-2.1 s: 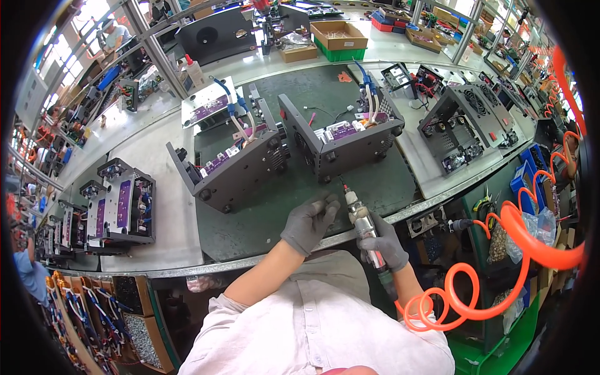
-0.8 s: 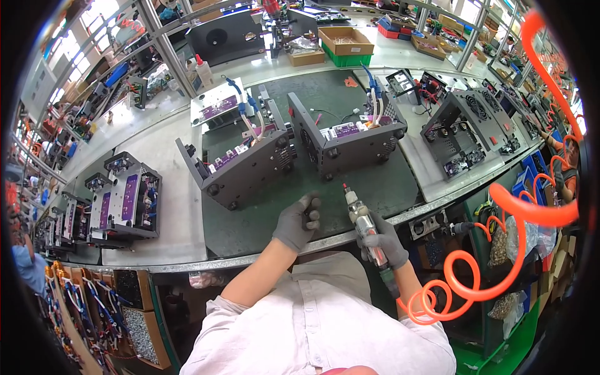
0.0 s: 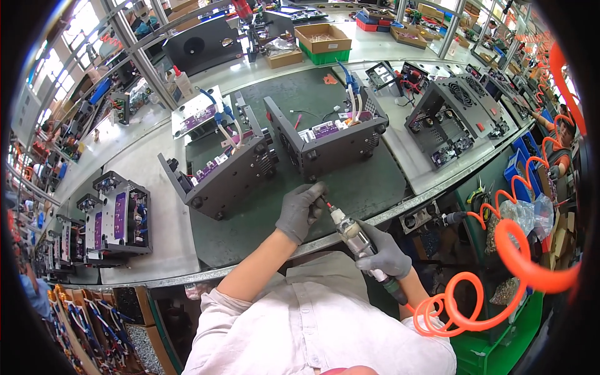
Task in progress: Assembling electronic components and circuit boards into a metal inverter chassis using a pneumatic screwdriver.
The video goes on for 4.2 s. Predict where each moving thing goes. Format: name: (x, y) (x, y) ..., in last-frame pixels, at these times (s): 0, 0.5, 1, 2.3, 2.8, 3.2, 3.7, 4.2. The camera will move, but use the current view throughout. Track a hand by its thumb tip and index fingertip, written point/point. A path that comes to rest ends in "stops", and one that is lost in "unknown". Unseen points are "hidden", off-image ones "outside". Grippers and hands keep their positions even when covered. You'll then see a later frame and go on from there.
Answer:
pneumatic screwdriver with orange hose: (360, 244) (375, 217) (373, 213) (367, 215) (369, 220) (358, 236) (346, 229) (346, 226)
open dark metal inverter chassis: (328, 136) (328, 136) (334, 134) (337, 136) (342, 137) stops
left hand: (321, 186)/(324, 192) (335, 145)/(320, 157) (330, 121)/(316, 129) (335, 124)/(320, 131) (338, 124)/(323, 130) stops
right hand: (360, 264)/(352, 221) (371, 227)/(367, 196) (370, 221)/(367, 193) (368, 226)/(370, 199) (367, 232)/(373, 201) (360, 251)/(358, 219) (347, 243)/(348, 211) (344, 239)/(347, 208)

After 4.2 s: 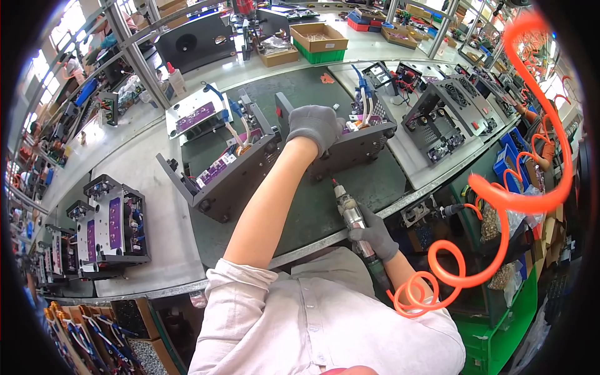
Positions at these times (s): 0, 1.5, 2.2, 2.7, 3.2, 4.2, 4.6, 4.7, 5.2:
pneumatic screwdriver with orange hose: (355, 223) (349, 188) (349, 188) (349, 188) (359, 187) (280, 180) (283, 171) (285, 173) (301, 164)
open dark metal inverter chassis: (219, 169) (219, 169) (195, 218) (227, 206) (222, 211) (234, 200) (248, 178) stops
open dark metal inverter chassis: (342, 134) (324, 124) (290, 152) (266, 130) stops
light gray work pallet: (157, 202) (157, 202) (157, 202) (157, 202) (157, 202) (157, 202) (157, 202) (157, 202) (153, 217)
left hand: (342, 122)/(326, 128) (152, 179)/(149, 168) (206, 268)/(178, 272) (318, 265)/(297, 227) (165, 250)/(158, 228) (208, 255)/(199, 227) (222, 210)/(216, 193) (210, 213)/(207, 195) (150, 206)/(141, 195)
right hand: (352, 235)/(350, 205) (292, 134)/(297, 117) (314, 172)/(303, 157) (375, 160)/(366, 147) (360, 194)/(352, 184) (295, 185)/(298, 165) (302, 178)/(304, 162) (309, 173)/(312, 155) (329, 155)/(335, 136)

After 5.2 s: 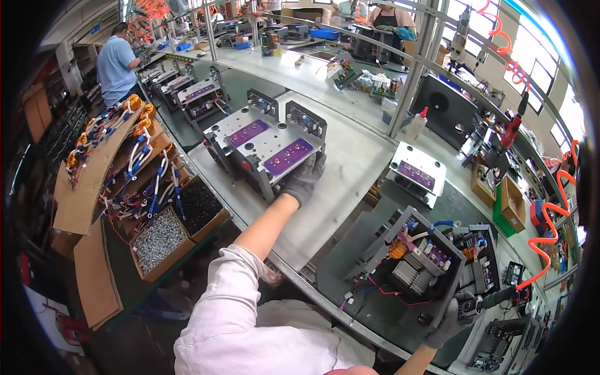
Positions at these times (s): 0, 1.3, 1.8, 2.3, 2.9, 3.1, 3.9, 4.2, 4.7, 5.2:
pneumatic screwdriver with orange hose: (472, 306) (469, 327) (472, 342) hidden hidden (538, 319) (490, 211) (485, 204) (465, 190) (511, 317)
light gray work pallet: (305, 178) (278, 152) stops
left hand: (317, 173)/(321, 159) (298, 218)/(303, 210) (283, 184)/(290, 181) (403, 279)/(415, 293) (411, 309)/(417, 301) (407, 245)/(427, 219) (411, 229)/(415, 220) (407, 230)/(412, 217) (297, 192)/(312, 192) (371, 246)/(384, 258)
right hand: (454, 301)/(469, 294) (443, 310)/(459, 306) (447, 320)/(462, 314) outside/(498, 365) (477, 346)/(503, 330) (508, 274)/(528, 256) (456, 207)/(462, 193) (449, 198)/(454, 191) (433, 185)/(439, 180) (486, 260)/(504, 232)

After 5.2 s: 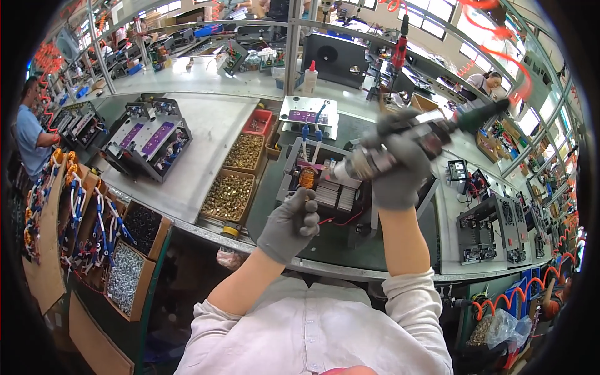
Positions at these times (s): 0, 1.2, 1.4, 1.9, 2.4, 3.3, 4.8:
pneumatic screwdriver with orange hose: (412, 145) (482, 236) (485, 225) (479, 156) (462, 138) (446, 126) (432, 122)
open dark metal inverter chassis: (328, 185) (334, 184) (323, 212) (332, 223) stops
open dark metal inverter chassis: (420, 185) (420, 185) (420, 185) (416, 187) (406, 183) (408, 189) (393, 186)
left hand: (295, 188)/(312, 193) (357, 150)/(344, 147) (365, 182)/(348, 173) (381, 172)/(396, 145) (389, 181)/(388, 153) (397, 182)/(396, 153) (371, 158)/(370, 141)
right hand: (395, 146)/(401, 117) (483, 236)/(505, 219) (481, 224)/(501, 205) (466, 146)/(476, 135) (447, 136)/(451, 125) (428, 128)/(432, 122) (413, 126)/(419, 117)

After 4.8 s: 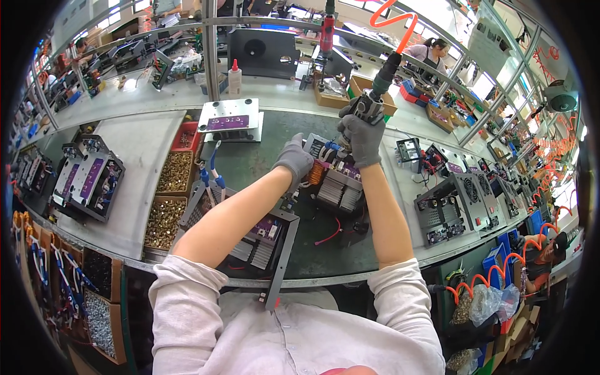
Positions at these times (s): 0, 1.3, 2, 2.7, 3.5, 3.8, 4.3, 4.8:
pneumatic screwdriver with orange hose: (368, 108) (388, 219) (370, 231) (366, 238) (416, 282) (411, 292) (400, 306) hidden
open dark metal inverter chassis: (249, 242) (249, 242) (249, 242) (249, 242) (249, 242) (249, 242) (257, 247) (214, 203)
open dark metal inverter chassis: (333, 185) (336, 171) (336, 171) (336, 171) (336, 171) (336, 171) (336, 171) (334, 178)
left hand: (305, 157)/(303, 137) (186, 209)/(186, 205) (180, 175)/(181, 174) (160, 161)/(165, 159) (164, 168)/(164, 157) (200, 264)/(192, 235) (320, 291)/(317, 257) (202, 263)/(200, 240)
right hand: (345, 117)/(351, 105) (372, 225)/(380, 205) (350, 234)/(363, 215) (346, 238)/(357, 217) (404, 278)/(411, 274) (400, 287)/(417, 282) (355, 277)/(360, 267) (366, 219)/(366, 216)

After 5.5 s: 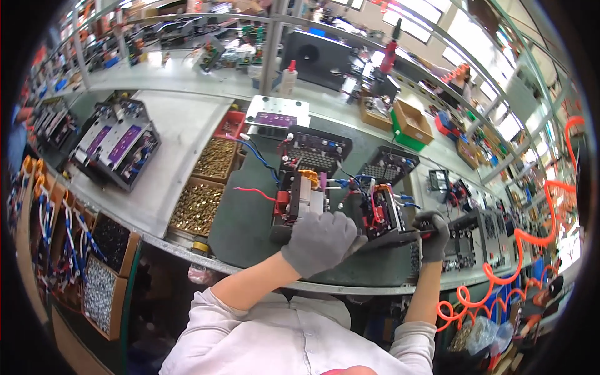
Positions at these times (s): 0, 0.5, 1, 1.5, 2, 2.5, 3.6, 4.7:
open dark metal inverter chassis: (309, 187) (235, 171) (155, 153) stops
open dark metal inverter chassis: (386, 202) (334, 187) (243, 155) (225, 159) (231, 157) (231, 155) (253, 169) (294, 196)
dark green work pallet: (319, 211) (272, 214) (210, 193) (199, 195) (203, 187) (203, 190) (216, 194) (247, 199)
left hand: (357, 235)/(341, 227) (272, 209)/(255, 206) (267, 197)/(254, 172) (245, 188)/(236, 172) (239, 187)/(230, 172) (242, 184)/(236, 180) (276, 222)/(268, 198) (149, 137)/(165, 129)
right hand: (436, 219)/(422, 215) (385, 205)/(368, 203) (274, 176)/(259, 172) (338, 213)/(345, 200) (338, 215)/(338, 209) (339, 220)/(341, 216) (282, 231)/(279, 216) (317, 252)/(318, 238)

